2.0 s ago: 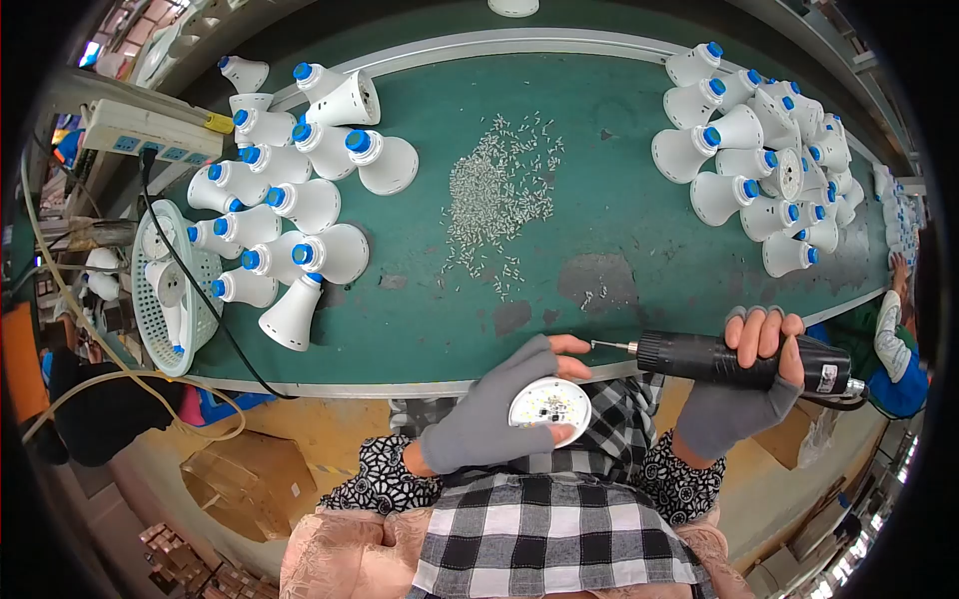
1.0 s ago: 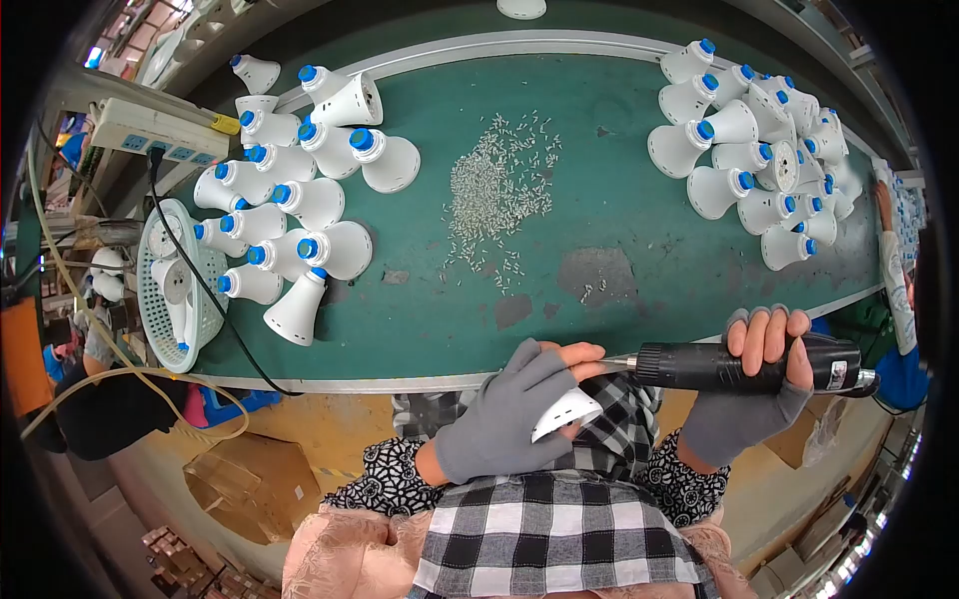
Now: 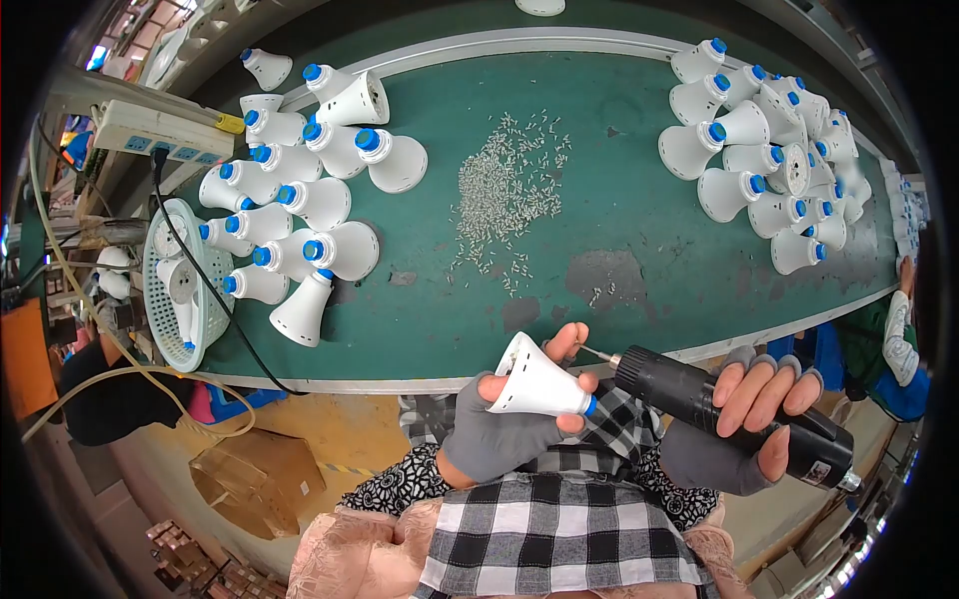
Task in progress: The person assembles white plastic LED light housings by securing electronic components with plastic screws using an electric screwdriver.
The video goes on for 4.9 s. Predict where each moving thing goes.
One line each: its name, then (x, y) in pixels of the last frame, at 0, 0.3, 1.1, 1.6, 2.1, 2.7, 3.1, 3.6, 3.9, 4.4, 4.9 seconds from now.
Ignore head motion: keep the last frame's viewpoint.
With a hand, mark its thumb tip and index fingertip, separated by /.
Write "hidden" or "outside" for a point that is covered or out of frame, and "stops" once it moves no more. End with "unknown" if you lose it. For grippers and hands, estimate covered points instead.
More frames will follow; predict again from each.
black electric screwdriver: (731, 415) (734, 418) (745, 419) (755, 415) (754, 417) (753, 404) (747, 432) (731, 453) (739, 452) (719, 490) (717, 487)
white LED housing with blue cap: (538, 382) (540, 383) (543, 422) (563, 419) (564, 416) (561, 401) (547, 369) (556, 373) (542, 367) (554, 378) (556, 378)
left hand: (495, 385)/(575, 333) (499, 385)/(572, 337) (569, 450)/(598, 375) (581, 443)/(610, 376) (573, 423)/(603, 375) (573, 418)/(593, 370) (574, 379)/(563, 342) (580, 385)/(567, 346) (559, 358)/(555, 334) (569, 366)/(565, 344) (571, 366)/(567, 345)
right hand: (786, 436)/(796, 403) (788, 443)/(797, 408) (805, 446)/(810, 412) (816, 424)/(816, 400) (811, 426)/(814, 399) (796, 422)/(807, 389) (803, 460)/(812, 423) (773, 491)/(798, 447) (784, 497)/(807, 451) (729, 540)/(768, 494) (718, 529)/(761, 482)

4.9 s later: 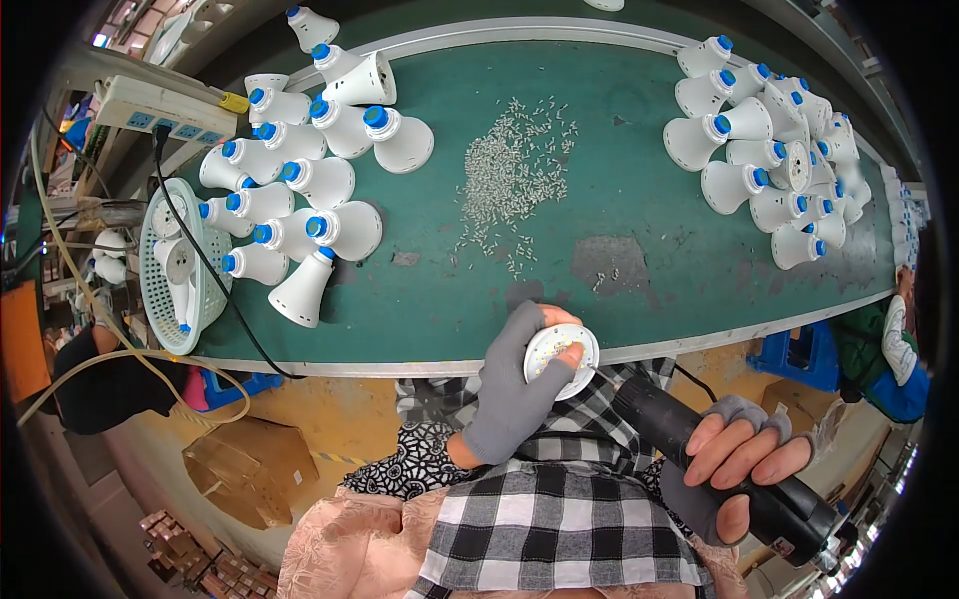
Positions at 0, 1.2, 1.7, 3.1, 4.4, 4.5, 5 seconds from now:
black electric screwdriver: (727, 469) (769, 380) (751, 321) (761, 335) (761, 339) (766, 338) (772, 359)
white LED housing with blue cap: (560, 361) (548, 361) (546, 358) (576, 361) (573, 377) (573, 380) (562, 354)
left hand: (576, 349)/(572, 328) (566, 356)/(569, 336) (566, 354)/(569, 334) (600, 365)/(612, 327) (584, 386)/(615, 348) (581, 390)/(615, 355) (578, 349)/(582, 324)
right hand: (730, 510)/(769, 465) (822, 397)/(835, 368) (780, 305)/(789, 287) (821, 316)/(812, 299) (821, 318)/(811, 301) (823, 323)/(813, 302) (840, 356)/(831, 333)

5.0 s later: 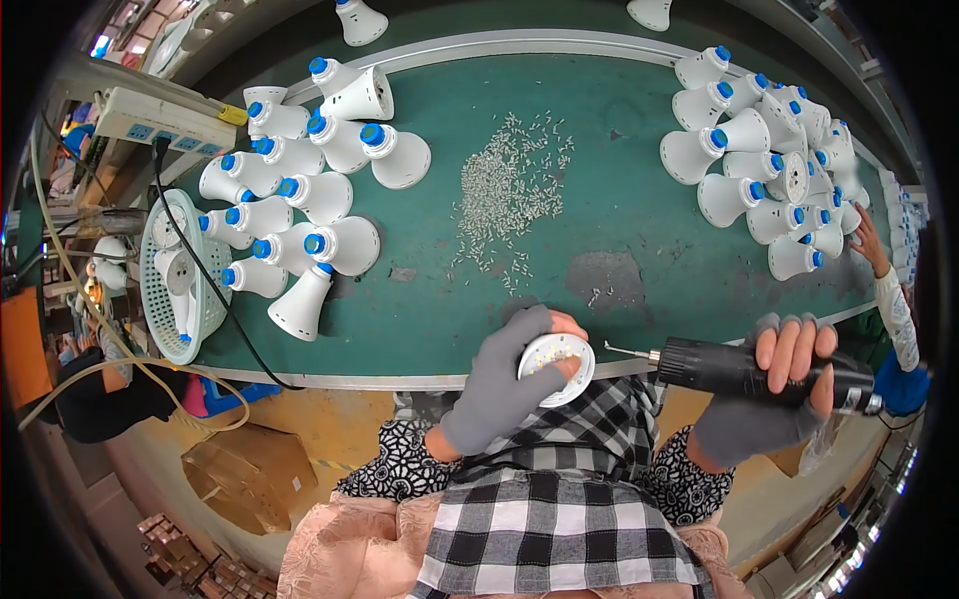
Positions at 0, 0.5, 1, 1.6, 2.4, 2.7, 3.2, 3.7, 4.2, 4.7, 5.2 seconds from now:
black electric screwdriver: (764, 376) (744, 380) (738, 379) (730, 378) (727, 389) (713, 434) (711, 452) (732, 459) (647, 433) (666, 451) (683, 378)
white LED housing with blue cap: (556, 370) (560, 372) (558, 371) (543, 374) (544, 374) (545, 374) (547, 375) (545, 374) (587, 393) (628, 437) (652, 382)
left hand: (572, 366)/(577, 340) (572, 367)/(578, 340) (569, 358)/(577, 344) (553, 368)/(561, 346) (557, 366)/(565, 346) (558, 366)/(567, 347) (559, 367)/(570, 347) (560, 361)/(568, 346) (560, 383)/(599, 337) (616, 488)/(641, 405) (610, 451)/(618, 380)

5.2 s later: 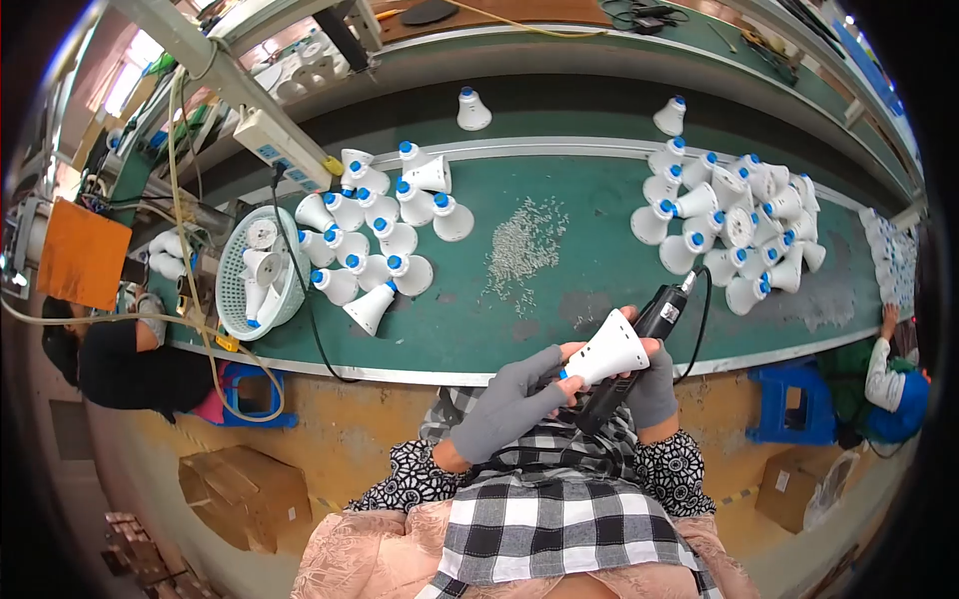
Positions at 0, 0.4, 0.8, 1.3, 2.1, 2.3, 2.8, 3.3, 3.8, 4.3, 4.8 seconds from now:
black electric screwdriver: (634, 356) (626, 313) (646, 306) (662, 293) (649, 296) (647, 298) (647, 302) (660, 309) (665, 322) stops
white LED housing with blue cap: (607, 350) (587, 336) (584, 330) (597, 332) (587, 331) (585, 331) (584, 330) (584, 200) (677, 152) (750, 125) (750, 125)
white LED housing with blue cap: (670, 115) (670, 115) (670, 115) (670, 115) (670, 115) (670, 115) (670, 115) (670, 115) (670, 115) (691, 134) (689, 134)
left hand: (576, 381)/(583, 348) (556, 316)/(578, 316) (571, 314)/(601, 326) (596, 327)/(614, 334) (594, 342)/(600, 330) (591, 336)/(600, 331) (574, 315)/(602, 323) (609, 194)/(600, 171) (698, 136)/(688, 122) (708, 129)/(699, 110) (708, 127)/(697, 109)
right hand: (636, 341)/(622, 314) (614, 310)/(607, 285) (630, 306)/(625, 283) (650, 301)/(642, 283) (638, 300)/(626, 279) (637, 302)/(626, 280) (631, 299)/(624, 279) (657, 293)/(649, 277) (660, 313)/(649, 299) stops

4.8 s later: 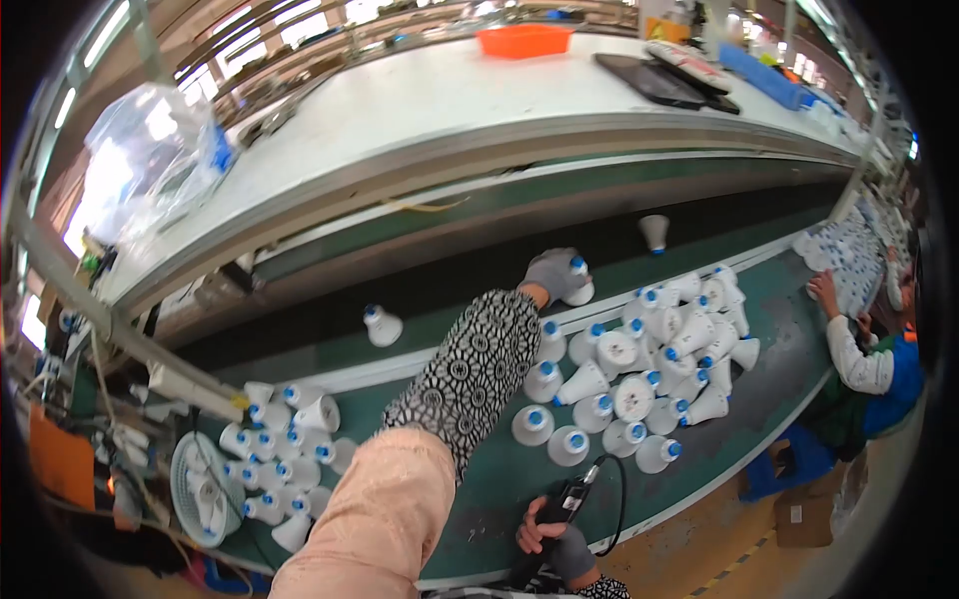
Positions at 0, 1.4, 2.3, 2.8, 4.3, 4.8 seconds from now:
black electric screwdriver: (548, 532) (541, 537) (499, 575) (483, 575) (475, 498) (517, 513)
white LED housing with blue cap: (578, 282) (347, 391) stops
white LED housing with blue cap: (381, 325) (448, 466) (472, 568) (459, 562) (406, 557) (438, 571)
left hand: (589, 281)/(576, 259) (431, 519)/(434, 471) outside/(452, 555) (444, 569)/(446, 549) (387, 554)/(396, 543) (425, 579)/(423, 549)
right hand: (541, 530)/(533, 513) (535, 534)/(529, 512) (470, 585)/(473, 547) (452, 582)/(459, 548) (479, 476)/(485, 468) (540, 480)/(537, 483)

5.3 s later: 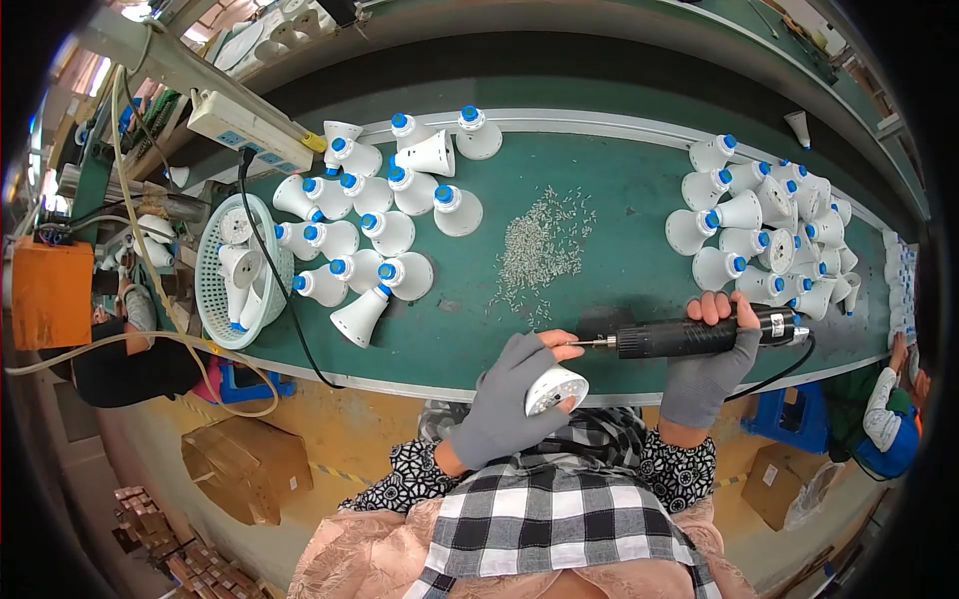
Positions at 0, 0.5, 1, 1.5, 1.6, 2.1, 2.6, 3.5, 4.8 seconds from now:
black electric screwdriver: (704, 334) (728, 353) (724, 434) (719, 435) (719, 435) (717, 439) (716, 443) (707, 449) (725, 361)
white LED housing with blue cap: (554, 391) (558, 408) (541, 376) (544, 382) (544, 382) (546, 384) (548, 384) (552, 384) (571, 387)
left hand: (573, 403)/(579, 354) (573, 422)/(590, 381) (563, 378)/(554, 347) (566, 381)/(554, 352) stops
right hand: (748, 301)/(738, 303) (762, 361)/(768, 322) (771, 445)/(783, 419) (760, 447)/(778, 411) (759, 447)/(777, 411) (757, 453)/(776, 417) (752, 460)/(774, 425) (713, 485)/(753, 432) (752, 342)/(754, 331)

